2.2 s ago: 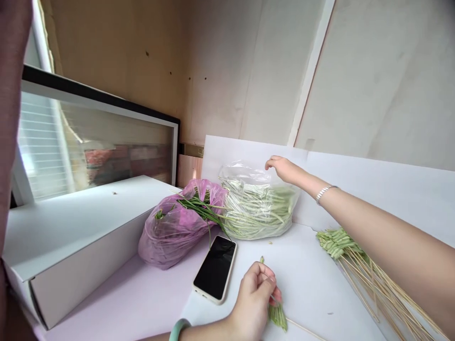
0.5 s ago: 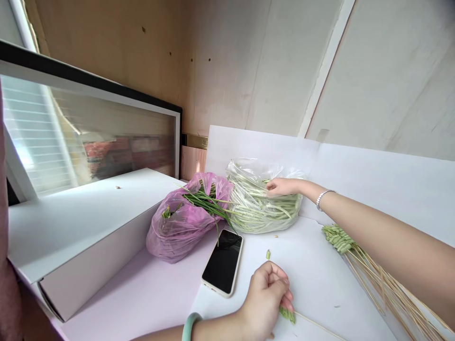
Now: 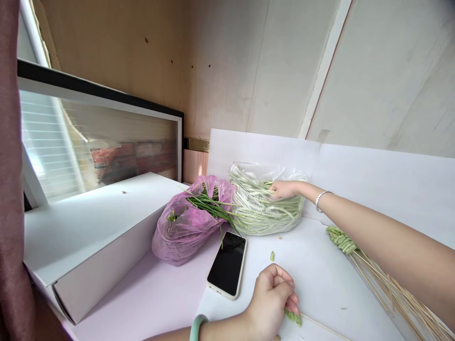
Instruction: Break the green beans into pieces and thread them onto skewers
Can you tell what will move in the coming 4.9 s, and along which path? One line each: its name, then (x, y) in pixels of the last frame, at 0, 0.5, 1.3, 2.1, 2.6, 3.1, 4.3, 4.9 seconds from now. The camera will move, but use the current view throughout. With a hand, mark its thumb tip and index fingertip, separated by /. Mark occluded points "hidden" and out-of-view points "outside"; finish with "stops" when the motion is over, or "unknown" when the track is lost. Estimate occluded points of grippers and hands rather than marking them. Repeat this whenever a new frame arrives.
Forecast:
bunch of long green beans: (273, 192) (323, 115) (265, 189) (267, 167) (273, 144) hidden (271, 123) (284, 91)
left hand: (297, 282)/(290, 282) (294, 286)/(291, 283) (292, 290)/(292, 287) (292, 294)/(293, 291) (292, 296)/(294, 293) (292, 296)/(294, 293) (300, 297)/(293, 292) unknown
right hand: (267, 195)/(266, 194) (308, 123)/(310, 119) (259, 193)/(259, 191) (265, 173)/(266, 170) (270, 147)/(271, 143) unknown

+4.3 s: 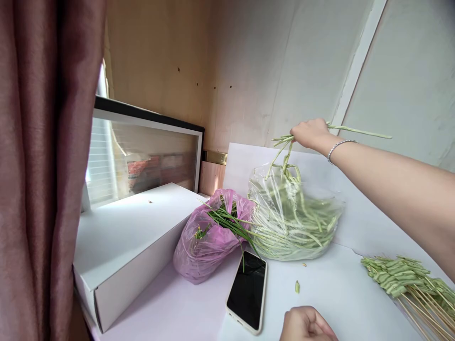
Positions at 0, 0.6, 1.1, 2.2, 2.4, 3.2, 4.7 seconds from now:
bunch of long green beans: (293, 139) (308, 108) (357, 32) (354, 181) (355, 168) (321, 265) (330, 288)
right hand: (293, 140)/(293, 135) (305, 111)/(307, 107) (365, 15)/(368, 30) (356, 180)/(350, 171) (360, 162)/(354, 151) (329, 265)/(319, 252) outside

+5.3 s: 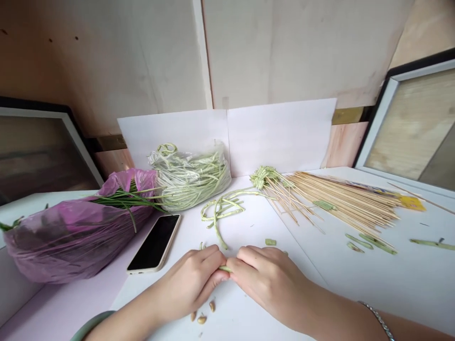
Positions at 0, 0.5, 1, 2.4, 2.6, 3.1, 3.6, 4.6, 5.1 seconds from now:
short green bean pod: (225, 269) (242, 280) (272, 269) (257, 258) (256, 254) (261, 263) (261, 263) (259, 261) (261, 252)
left hand: (228, 272)/(221, 278) (238, 276)/(231, 293) (276, 267)/(264, 284) (255, 288)/(248, 277) (259, 275)/(245, 272) (261, 269)/(255, 279) (274, 297)/(253, 309) (258, 287)/(251, 285) (241, 275)/(244, 277)
right hand: (239, 262)/(241, 281) (252, 273)/(259, 286) (280, 263)/(286, 285) (273, 253)/(254, 262) (271, 252)/(249, 251) (266, 259)/(263, 267) (266, 279)/(280, 304) (273, 256)/(258, 262) (269, 253)/(249, 248)

